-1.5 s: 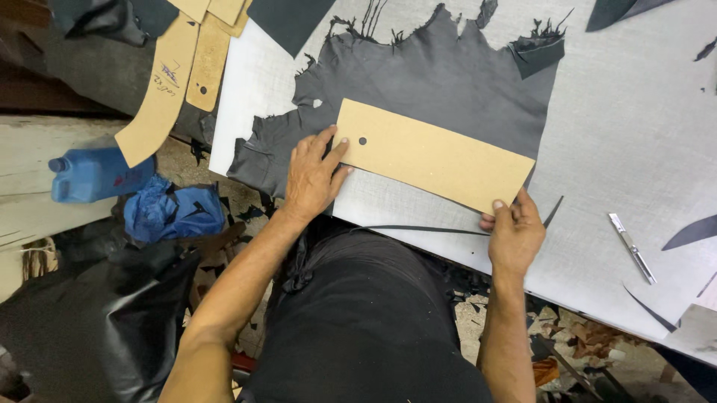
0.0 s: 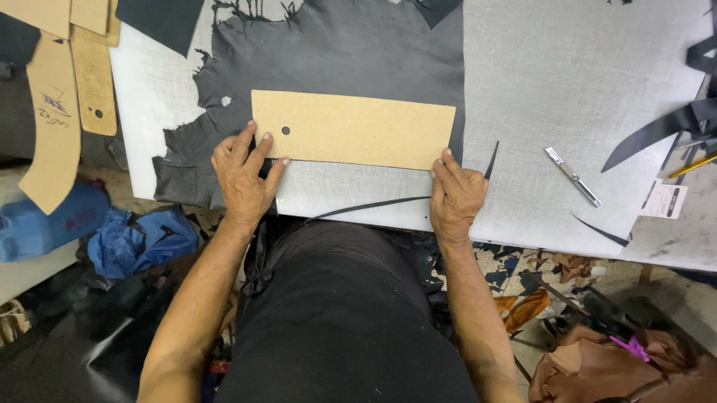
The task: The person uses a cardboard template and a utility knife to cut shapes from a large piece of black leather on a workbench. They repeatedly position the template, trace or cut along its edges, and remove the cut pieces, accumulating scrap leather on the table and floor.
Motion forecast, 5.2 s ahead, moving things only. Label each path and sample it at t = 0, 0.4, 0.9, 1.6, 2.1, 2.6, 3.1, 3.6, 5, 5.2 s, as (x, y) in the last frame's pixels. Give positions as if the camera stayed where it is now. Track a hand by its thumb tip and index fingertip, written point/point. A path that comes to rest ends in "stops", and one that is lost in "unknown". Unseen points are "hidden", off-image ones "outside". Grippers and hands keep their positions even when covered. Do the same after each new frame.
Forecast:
rectangular cardboard template with hole: (353, 130) (352, 129) (355, 127) (353, 124) (356, 125) (358, 118) (351, 128) (352, 129) (376, 135) (385, 136)
silver utility knife: (572, 177) (572, 177) (572, 177) (566, 146) (298, 85) (300, 86) (482, 116) (463, 126) (272, 133) (271, 134)
long thin black leather strip: (367, 206) (367, 206) (367, 206) (398, 197) (403, 202) (403, 202) (403, 202) (403, 202) hidden hidden
left hand: (288, 162)/(268, 138) (285, 160)/(267, 136) (287, 156)/(268, 132) (366, 200)/(362, 179) (362, 151)/(313, 105) (365, 152)/(313, 109) (359, 157)/(302, 111) (426, 166)/(437, 117) (343, 102)/(356, 105) (349, 103)/(361, 107)
right hand: (434, 168)/(437, 162) (433, 169)/(437, 161) (436, 166)/(438, 158) (566, 146)/(566, 141) (322, 91)/(303, 73) (293, 94)/(274, 75) (462, 117)/(445, 97) (458, 135)/(464, 125) (271, 123)/(276, 117) (274, 123)/(280, 114)

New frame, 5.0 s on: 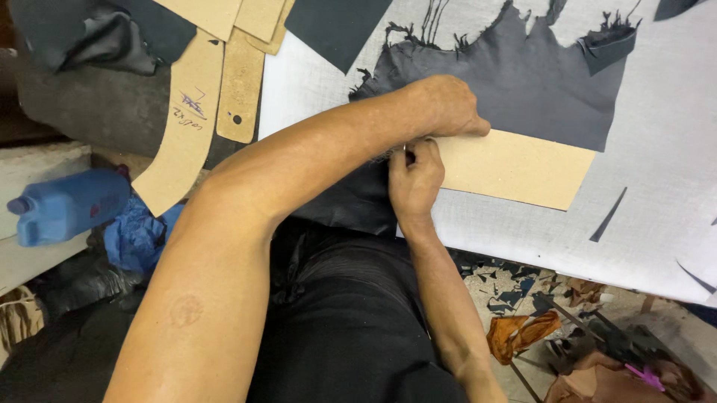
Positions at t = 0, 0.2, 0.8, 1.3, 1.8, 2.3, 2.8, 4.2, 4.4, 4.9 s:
rectangular cardboard template with hole: (493, 166) (499, 167) (498, 164) (489, 161) (511, 150) (559, 51) (559, 58) stops
large ragged black leather hide: (504, 90) (504, 90) (504, 90) (504, 90) (478, 71) (434, 80) (438, 101) stops
silver utility knife: (407, 157) (401, 157) (433, 199) (531, 207) (626, 206) (707, 159) stops
rectangular black leather piece: hidden hidden hidden hidden (494, 181) (490, 149) (530, 173) (527, 161) (527, 147) outside
long dark matte leather panel: (336, 28) (336, 28) (336, 28) (336, 28) (336, 28) (336, 28) outside (567, 175) (571, 156) outside
left hand: (459, 129)/(468, 133) (462, 130)/(469, 134) (427, 146)/(484, 133) (411, 144)/(468, 139) (431, 157)/(474, 115) (432, 41)/(449, 3) (396, 51)/(403, 32) (456, 144)/(459, 138) (452, 130)/(455, 124) outside
right hand: (398, 145)/(403, 139) (398, 145)/(405, 136) (424, 200)/(417, 187) (521, 210)/(498, 192) (610, 208)/(629, 198) (560, 185)/(564, 192) (516, 228)/(522, 219) (634, 179)/(644, 176) (640, 162)/(650, 158) outside

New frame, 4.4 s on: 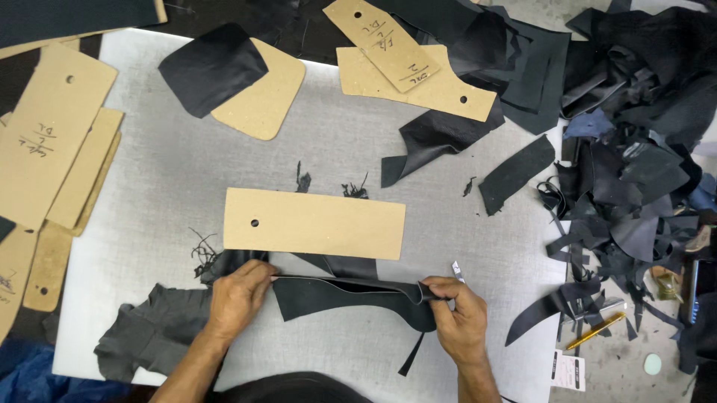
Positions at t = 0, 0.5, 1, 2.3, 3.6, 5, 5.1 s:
rectangular cardboard template with hole: (315, 224) (315, 224) (315, 224) (315, 224) outside hidden hidden
rectangular black leather piece: (350, 284) (476, 81) (478, 154) hidden hidden hidden hidden
long dark matte leather panel: (353, 300) (475, 112) (478, 181) (478, 56) stops
left hand: (270, 278)/(273, 272) (395, 86)/(397, 79) (408, 165)/(412, 164) (162, 94)/(153, 86) outside outside outside
right hand: (434, 294)/(436, 291) (556, 116)/(571, 103) (548, 170)/(556, 160) (446, 250)/(450, 237) (284, 336)/(279, 322) (288, 387)/(289, 378) (296, 392)/(296, 381)

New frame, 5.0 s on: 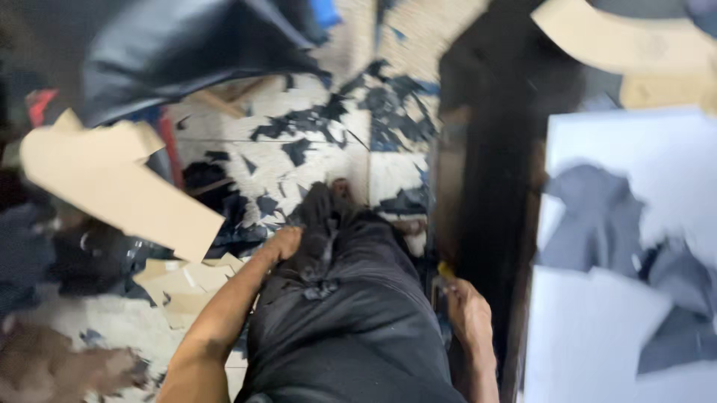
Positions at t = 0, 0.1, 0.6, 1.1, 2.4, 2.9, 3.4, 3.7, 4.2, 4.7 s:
large ragged black leather hide: (667, 269) (667, 269) (667, 269) (664, 283) (611, 273) (608, 281) (619, 289) (630, 285) (605, 263) (606, 264)
left hand: (302, 237)/(308, 220) (299, 231)/(309, 214) (466, 158)/(481, 146) (579, 205)/(576, 189) (573, 208)/(562, 191) (567, 282)/(611, 252) (570, 275)/(611, 240) (581, 275)/(624, 240) (683, 83)/outside outside
right hand: (452, 287)/(452, 281) (459, 302)/(460, 294) (560, 371)/(562, 366) (602, 359)/(593, 366) (549, 311)/(580, 318) (555, 275)/(598, 281) (608, 325)/(640, 344) (608, 337)/(637, 351) (603, 346)/(628, 362) (601, 346)/(627, 363)

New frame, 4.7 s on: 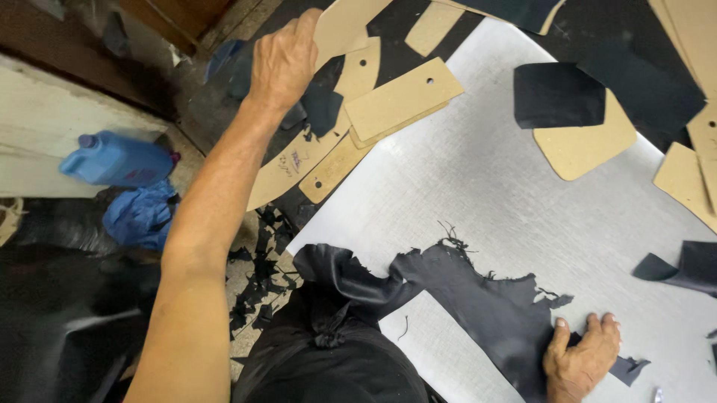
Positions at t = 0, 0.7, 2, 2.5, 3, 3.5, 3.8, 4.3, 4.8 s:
large ragged black leather hide: (454, 280) (467, 296) (435, 283) (432, 265) (438, 245) stops
wide cardboard template with handwriting: (347, 22) (428, 168) (430, 205) stops
cardboard template with curved notch: (686, 181) hidden hidden (589, 393) (489, 325) (479, 316) (477, 313) (473, 310) (472, 307)
left hand: (308, 35)/(314, 13) (375, 154)/(383, 143) (359, 279)/(362, 265) (401, 268)/(412, 260) (435, 314)/(455, 280) (426, 304)/(448, 277) (428, 303)/(449, 275) (425, 300)/(446, 275) (443, 308)/(461, 277)
right hand: (558, 322)/(593, 319) (614, 350)/(644, 341) outside outside outside/(541, 399) outside/(531, 402) outside/(529, 401) outside/(525, 401) outside

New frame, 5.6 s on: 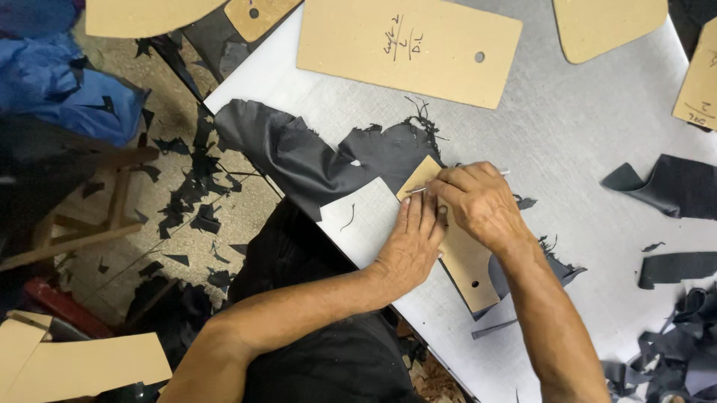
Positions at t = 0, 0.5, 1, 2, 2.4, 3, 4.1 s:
silver utility knife: (459, 181) (474, 133) (456, 181) (479, 274) (500, 326) (596, 334) (406, 238)
cardboard template with curved notch: (454, 241) (460, 230) (442, 228) (431, 212) (432, 222) (438, 225) (447, 241)
left hand: (439, 250)/(438, 205) (449, 258)/(442, 211) (443, 257)/(434, 196) (449, 277)/(479, 231) (451, 280)/(478, 233) (449, 286)/(476, 241) (423, 199)/(449, 217)
right hand: (446, 195)/(432, 182) (459, 158)/(440, 140) (448, 190)/(446, 170) (472, 275)/(479, 261) (493, 323)/(488, 315) (586, 329)/(590, 326) (394, 239)/(398, 219)

